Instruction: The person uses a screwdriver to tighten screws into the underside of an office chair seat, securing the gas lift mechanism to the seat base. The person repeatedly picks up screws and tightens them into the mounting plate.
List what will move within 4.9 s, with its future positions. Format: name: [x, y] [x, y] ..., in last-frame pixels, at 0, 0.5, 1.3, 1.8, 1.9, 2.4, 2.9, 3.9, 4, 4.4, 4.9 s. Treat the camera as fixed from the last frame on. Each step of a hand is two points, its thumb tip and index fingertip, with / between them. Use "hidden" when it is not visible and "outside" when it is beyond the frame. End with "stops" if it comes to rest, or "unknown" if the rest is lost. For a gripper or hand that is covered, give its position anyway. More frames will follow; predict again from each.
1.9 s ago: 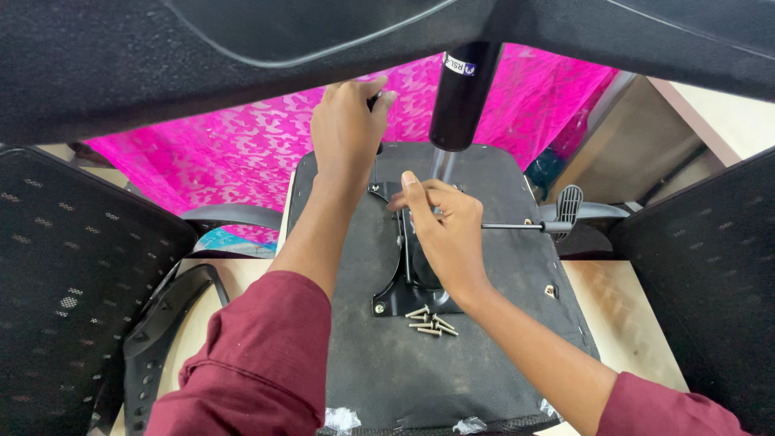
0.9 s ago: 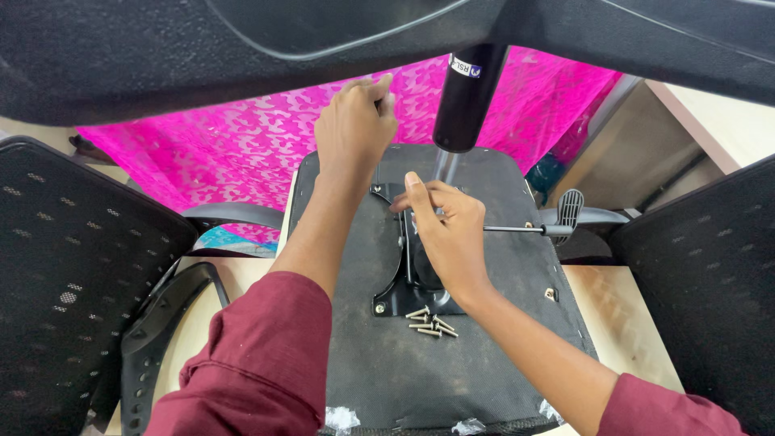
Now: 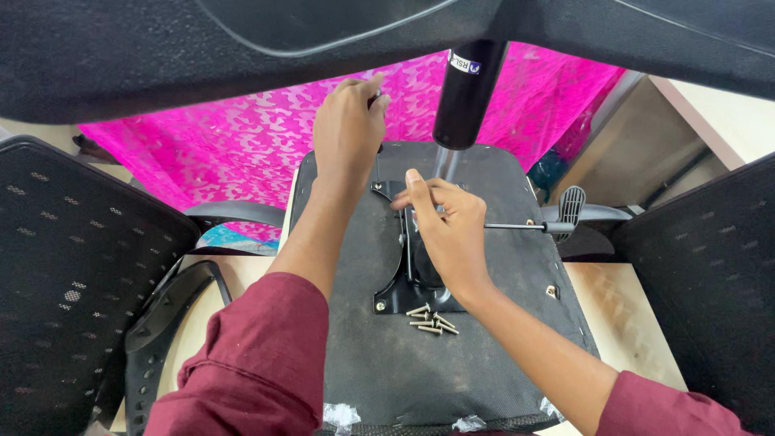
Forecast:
left hand: [384, 99]/[377, 78] [377, 94]/[378, 94] [384, 97]/[378, 81] [382, 87]/[384, 77] [394, 99]/[385, 79] [392, 98]/[385, 83] [383, 93]/[376, 72] [386, 103]/[376, 84] [382, 99]/[376, 68] [383, 96]/[386, 76] [395, 103]/[380, 77]

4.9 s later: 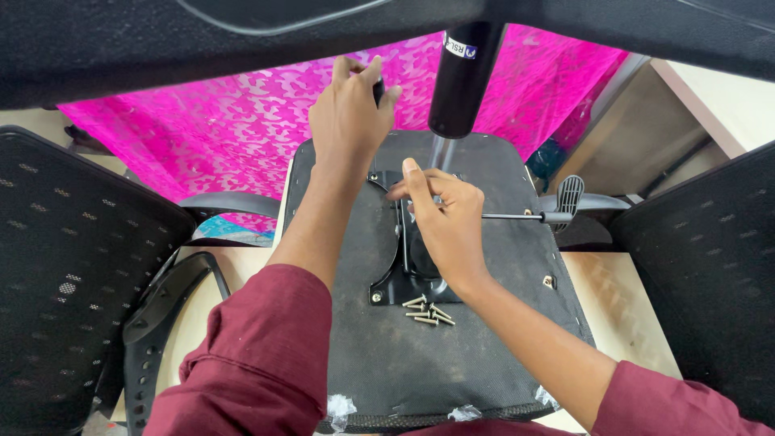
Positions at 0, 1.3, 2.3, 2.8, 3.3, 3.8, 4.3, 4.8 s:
black-handled screwdriver: [377, 121] [367, 122] [441, 236] [607, 270] [652, 293] [685, 307] [700, 324] [697, 335]
silver screw: hidden hidden hidden hidden hidden [567, 332] [587, 367] [590, 372]
left hand: [391, 93]/[376, 66] [376, 96]/[374, 80] [469, 245]/[455, 185] [428, 331]/[424, 323] [439, 331]/[430, 327] [568, 343]/[567, 329] [590, 376]/[586, 360] [591, 385]/[587, 368]
right hand: [408, 165]/[392, 192] [397, 167]/[385, 194] [431, 271]/[450, 245] [632, 240]/[611, 244] [688, 263]/[683, 250] [744, 289]/[741, 268] [754, 288]/[744, 267] [732, 307]/[718, 290]

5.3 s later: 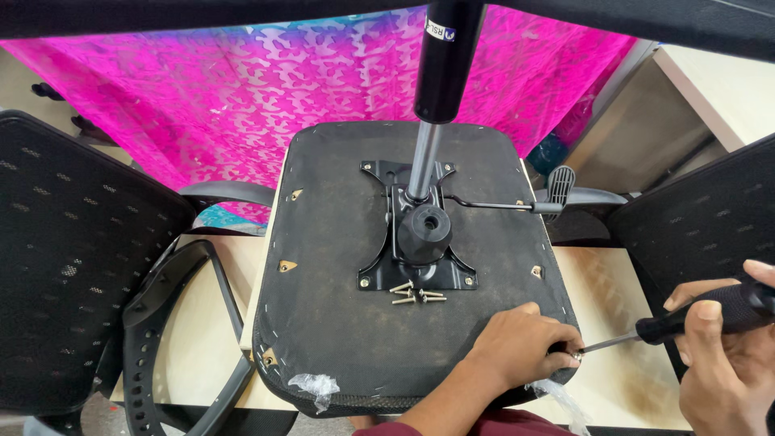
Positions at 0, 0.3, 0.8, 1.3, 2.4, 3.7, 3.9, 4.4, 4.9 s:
black-handled screwdriver: [678, 325] [680, 333] [654, 328] [660, 329] [642, 315] [639, 309] [629, 311] [632, 318] [627, 320]
right hand: [707, 299]/[741, 264] [705, 311]/[758, 272] [690, 307]/[714, 283] [711, 300]/[718, 278] [713, 289]/[699, 260] [709, 272]/[694, 246] [664, 265]/[679, 248] [674, 266]/[685, 251] [679, 267]/[682, 257]

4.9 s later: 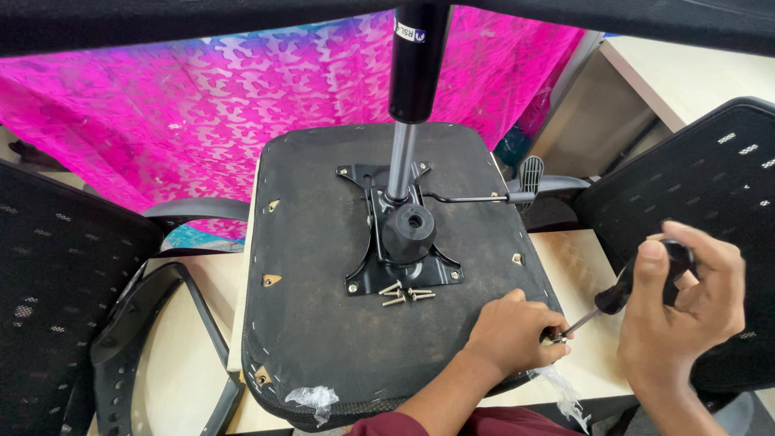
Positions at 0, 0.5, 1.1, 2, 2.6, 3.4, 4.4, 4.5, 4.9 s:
black-handled screwdriver: [620, 294] [625, 298] [641, 294] [649, 292] [652, 285] [645, 290] [642, 288] stops
left hand: [566, 353]/[564, 338] [626, 332]/[600, 287] [652, 319]/[639, 285] [661, 322]/[635, 281] [656, 311]/[640, 280] [658, 316]/[630, 271] [648, 315]/[638, 266] [655, 313]/[635, 277] [649, 309]/[632, 279]
right hand: [662, 240]/[662, 231] [658, 247]/[673, 240] [708, 258]/[681, 240] [686, 254]/[690, 245] [714, 254]/[707, 231] [690, 249]/[690, 242] [674, 249]/[683, 235] [673, 250]/[681, 234] [693, 252]/[679, 234]

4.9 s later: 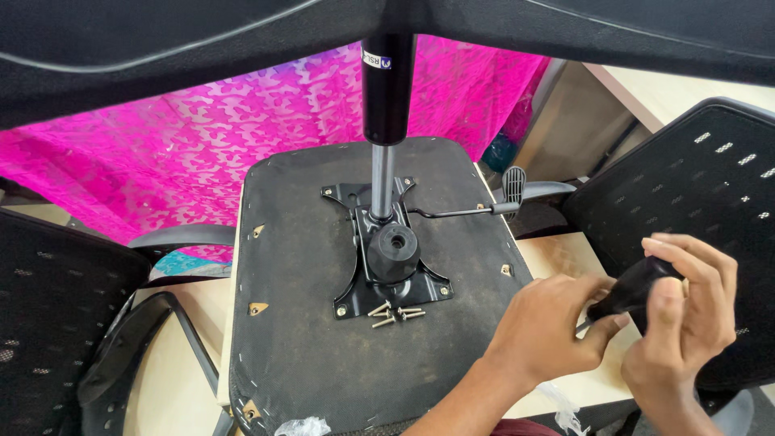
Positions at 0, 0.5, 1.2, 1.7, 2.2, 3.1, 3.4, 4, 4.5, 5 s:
right hand: [668, 267]/[654, 249] [649, 258]/[672, 238] [653, 266]/[664, 248] [653, 271]/[655, 250] [654, 278]/[657, 257] [657, 272]/[652, 249] [631, 274]/[651, 258] [638, 271]/[646, 251] [658, 279]/[646, 259] [661, 286]/[653, 262]

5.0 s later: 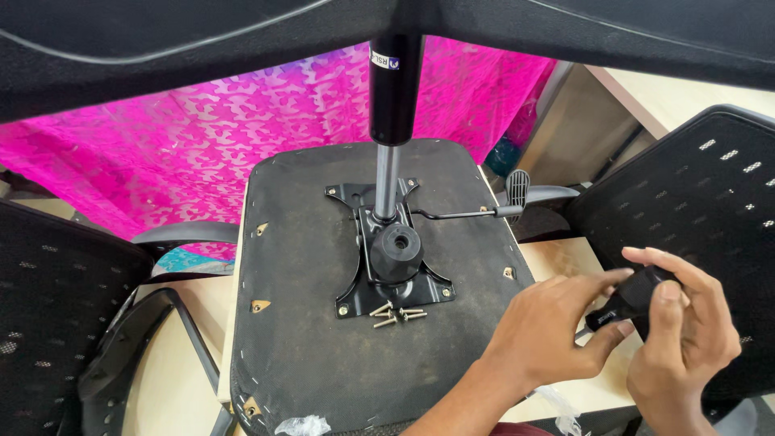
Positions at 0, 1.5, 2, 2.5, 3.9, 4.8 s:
black-handled screwdriver: [619, 305] [615, 306] [606, 306] [610, 312] [603, 313] [606, 307]
left hand: [627, 337]/[614, 285] [622, 335]/[616, 281] [618, 332]/[601, 287] [629, 332]/[607, 297] [619, 333]/[598, 297] [619, 334]/[603, 292]
right hand: [664, 289]/[656, 265] [651, 279]/[641, 255] [633, 276]/[638, 253] [636, 283]/[642, 261] [610, 277]/[632, 258] [635, 283]/[632, 267]

